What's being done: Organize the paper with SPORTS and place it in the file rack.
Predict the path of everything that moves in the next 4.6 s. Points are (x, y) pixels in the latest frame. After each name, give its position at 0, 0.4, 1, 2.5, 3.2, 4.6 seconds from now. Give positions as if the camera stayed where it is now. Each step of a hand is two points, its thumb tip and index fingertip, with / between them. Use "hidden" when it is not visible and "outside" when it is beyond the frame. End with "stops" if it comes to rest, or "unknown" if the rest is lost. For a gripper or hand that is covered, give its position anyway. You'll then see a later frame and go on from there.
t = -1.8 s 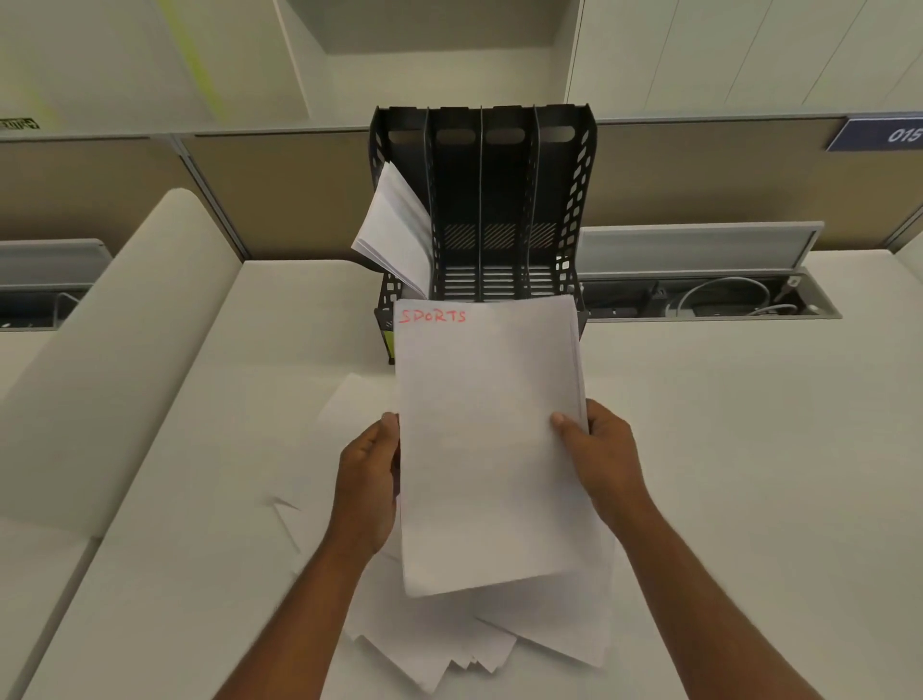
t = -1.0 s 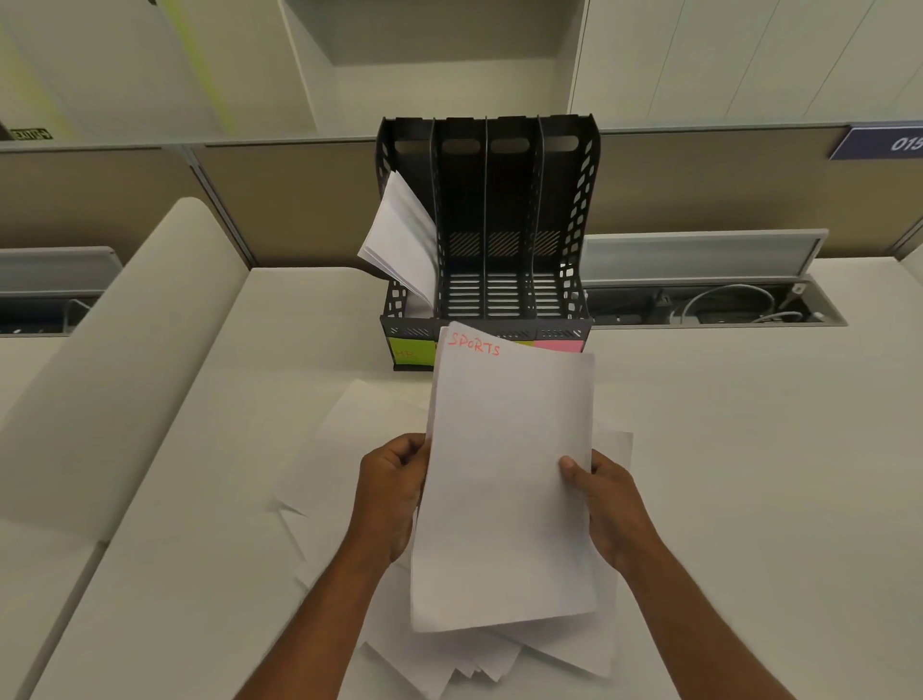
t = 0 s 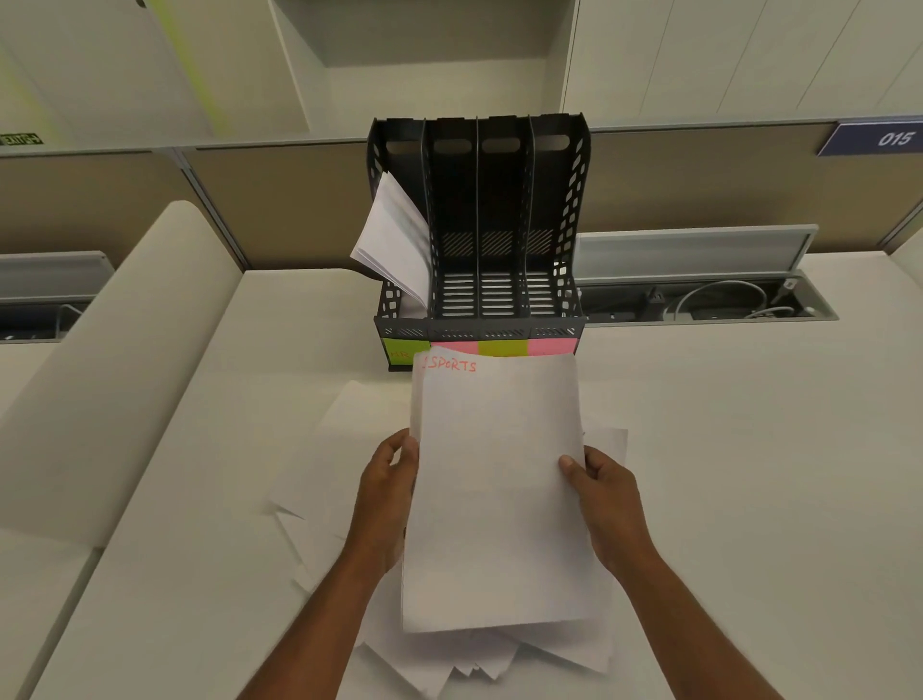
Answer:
stack of SPORTS papers: (498, 488) (500, 505) (508, 514) (528, 507) (522, 508) (501, 445)
left hand: (417, 444)/(425, 438) (429, 472)/(384, 427) (432, 471)/(432, 482) (419, 474)/(412, 439) (422, 469)/(409, 443) (439, 442)/(435, 408)
right hand: (565, 457)/(556, 452) (567, 465)/(568, 461) (569, 474)/(573, 478) (606, 476)/(603, 469) (607, 471)/(609, 465) (566, 416)/(565, 402)

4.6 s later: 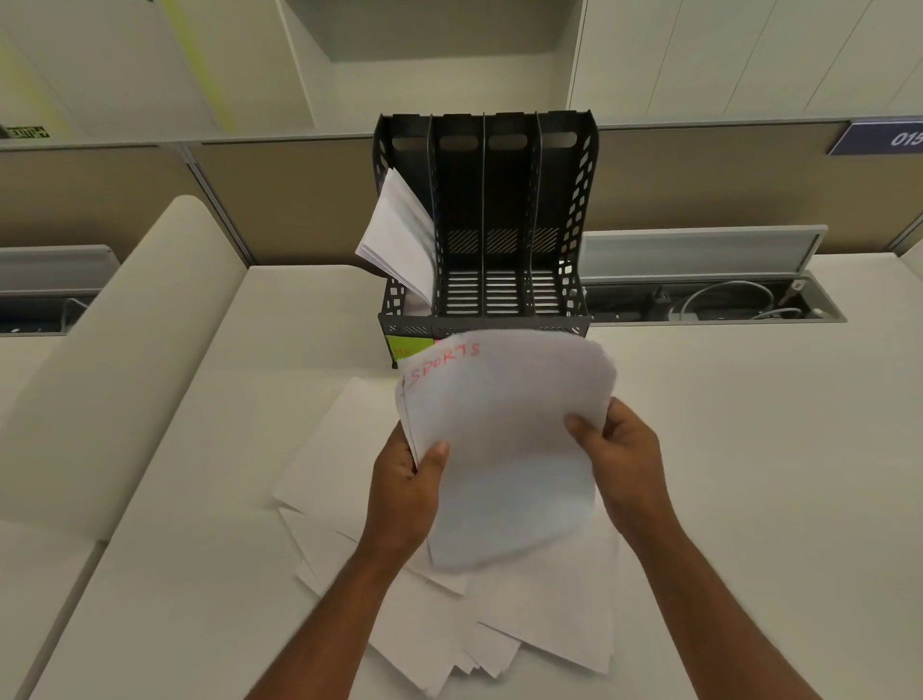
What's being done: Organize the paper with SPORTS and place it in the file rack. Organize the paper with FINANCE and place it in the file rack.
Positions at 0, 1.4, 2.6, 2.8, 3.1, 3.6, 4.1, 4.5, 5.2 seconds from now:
stack of SPORTS papers: (505, 445) (447, 190) (451, 258) stops
FINANCE paper: (353, 455) (353, 455) (396, 473) (396, 470) (392, 471) (418, 429) (458, 478) (529, 500) (542, 506)
ADMIN paper: hidden hidden hidden hidden hidden (484, 496) (560, 492) (636, 497) (636, 497)
ADMIN paper: hidden hidden hidden hidden hidden hidden hidden (401, 579) (396, 509)
left hand: (442, 440)/(439, 406) (444, 212)/(458, 217) (486, 543)/(470, 481) (475, 546)/(472, 483) (465, 530)/(462, 472) (410, 468)/(417, 448) (463, 468)/(481, 445) (406, 456)/(412, 439) (363, 443)/(365, 462)
right hand: (570, 416)/(569, 402) (482, 267)/(478, 242) (533, 485)/(535, 459) (518, 479)/(530, 450) (512, 464)/(519, 442) (607, 464)/(594, 453) (464, 577)/(487, 471) (600, 484)/(594, 485) (618, 478)/(605, 484)

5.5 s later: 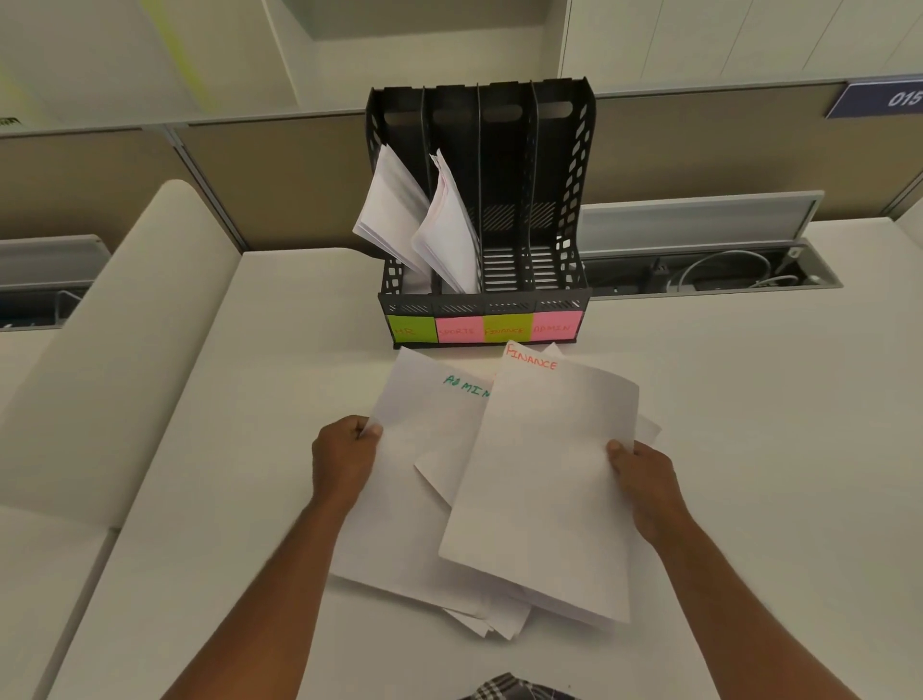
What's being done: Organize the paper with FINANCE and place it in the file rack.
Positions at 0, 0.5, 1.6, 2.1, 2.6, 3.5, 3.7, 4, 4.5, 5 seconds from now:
FINANCE paper: (545, 476) (539, 519) (544, 514) (540, 544) (527, 560) (523, 550) (526, 552) (523, 541) (515, 516) (545, 504)
FINANCE paper: hidden hidden hidden hidden hidden (443, 408) (414, 428) (394, 370) (365, 313) (498, 496)
ADMIN paper: (401, 488) (513, 418) (435, 534) (542, 409) (572, 403) hidden hidden hidden hidden hidden
left hand: (375, 429)/(378, 443) (489, 477)/(507, 455) (477, 455)/(498, 431) (503, 483)/(518, 468) (463, 491)/(433, 437) (430, 424)/(425, 437) (392, 399)/(390, 407) (341, 335)/(333, 347) (325, 301)/(324, 290) (452, 461)/(438, 451)
right hand: (611, 444)/(600, 443) (585, 465)/(577, 443) (594, 468)/(583, 445) (581, 489)/(567, 477) (564, 494)/(550, 468) (565, 497)/(550, 480) (564, 495)/(550, 478) (556, 480)/(548, 460) (561, 454)/(549, 461) (571, 436)/(555, 438)

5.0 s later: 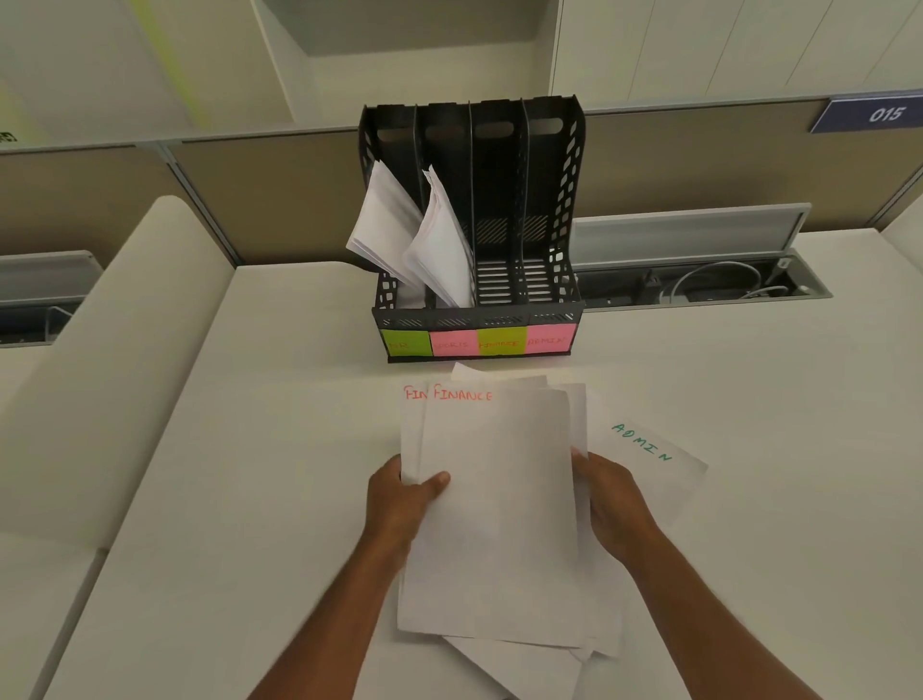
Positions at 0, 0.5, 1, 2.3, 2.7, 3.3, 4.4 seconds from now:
FINANCE paper: (541, 520) (516, 514) (545, 515) (552, 507) (551, 509) (549, 507) (594, 428)
FINANCE paper: (493, 512) (509, 514) (550, 515) (555, 510) (554, 510) (552, 508) hidden
FINANCE paper sheets: hidden hidden hidden (442, 418) (414, 394) (420, 398) (485, 445)
left hand: (447, 477)/(433, 467) (448, 475)/(454, 465) (429, 431)/(424, 419) (421, 417)/(416, 431) (380, 363)/(363, 384) (388, 397)/(382, 374) (419, 404)/(414, 374)
right hand: (566, 450)/(550, 452) (562, 454)/(546, 443) (610, 499)/(605, 494) (614, 497)/(615, 491) (612, 496)/(608, 488) (610, 497)/(604, 489) (561, 460)/(551, 453)

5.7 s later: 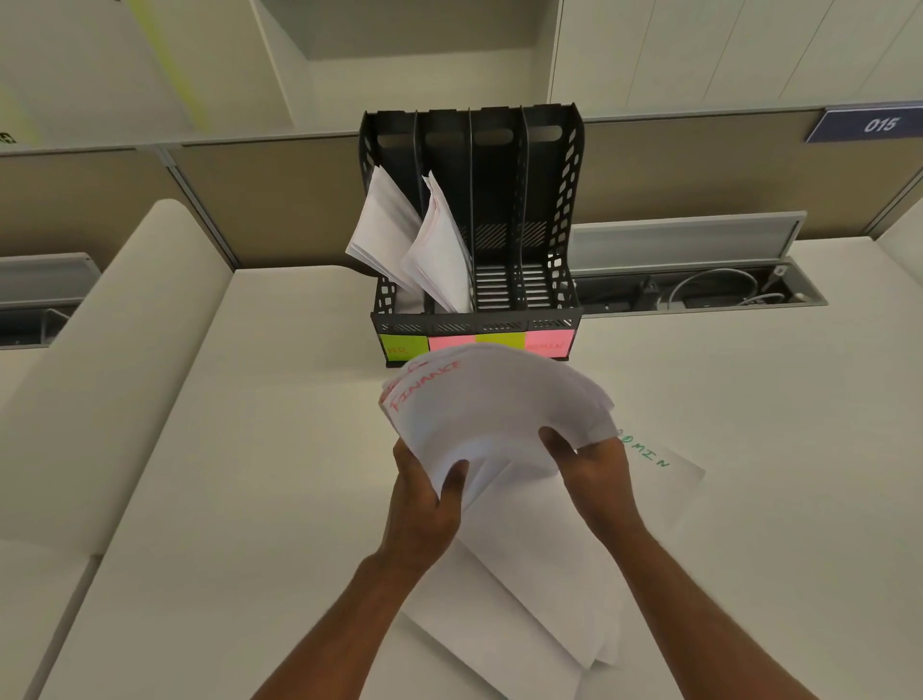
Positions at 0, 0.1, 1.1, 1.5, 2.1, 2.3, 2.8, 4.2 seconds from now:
FINANCE paper: (498, 411) (497, 412) (502, 487) (501, 491) stops
FINANCE paper sheets: (498, 411) (497, 412) (502, 487) (501, 491) (499, 494) (500, 492) (502, 489) (511, 509)
left hand: (466, 459)/(424, 411) (463, 453)/(429, 409) (415, 447)/(433, 450) (420, 446)/(432, 448) (413, 439)/(428, 440) (408, 433)/(425, 436) (410, 436)/(423, 425) (440, 441)/(430, 440)
right hand: (543, 424)/(550, 399) (542, 423)/(547, 407) (553, 463)/(547, 457) (549, 465)/(543, 458) (546, 466)/(540, 459) (545, 464)/(540, 458) (550, 461)/(543, 451) (563, 451)/(565, 447)

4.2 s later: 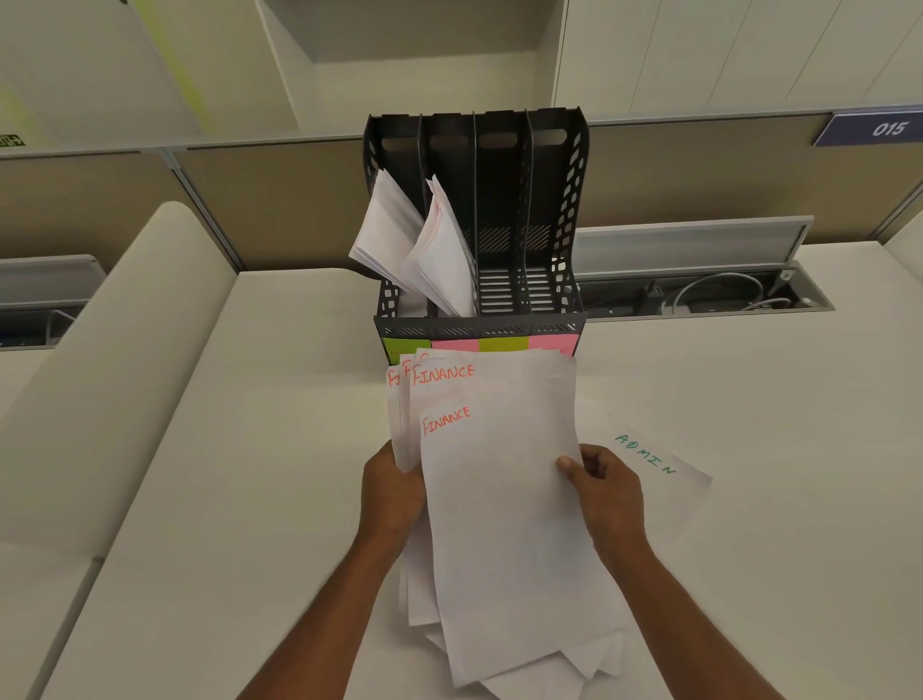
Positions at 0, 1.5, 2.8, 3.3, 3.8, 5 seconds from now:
FINANCE paper: (498, 498) (509, 496) (502, 483) (503, 477) (505, 473) (505, 493)
FINANCE paper sheets: (513, 517) (523, 507) (512, 493) (509, 488) (508, 479) (505, 487)
left hand: (442, 447)/(432, 446) (455, 449)/(431, 408) (442, 453)/(432, 422) (441, 443)/(437, 425) (444, 445)/(432, 422) (440, 451)/(419, 414)
right hand: (567, 458)/(568, 454) (587, 459)/(591, 445) (590, 441)/(588, 429) (590, 453)/(601, 451) (589, 446)/(601, 441) (558, 430)/(577, 417)

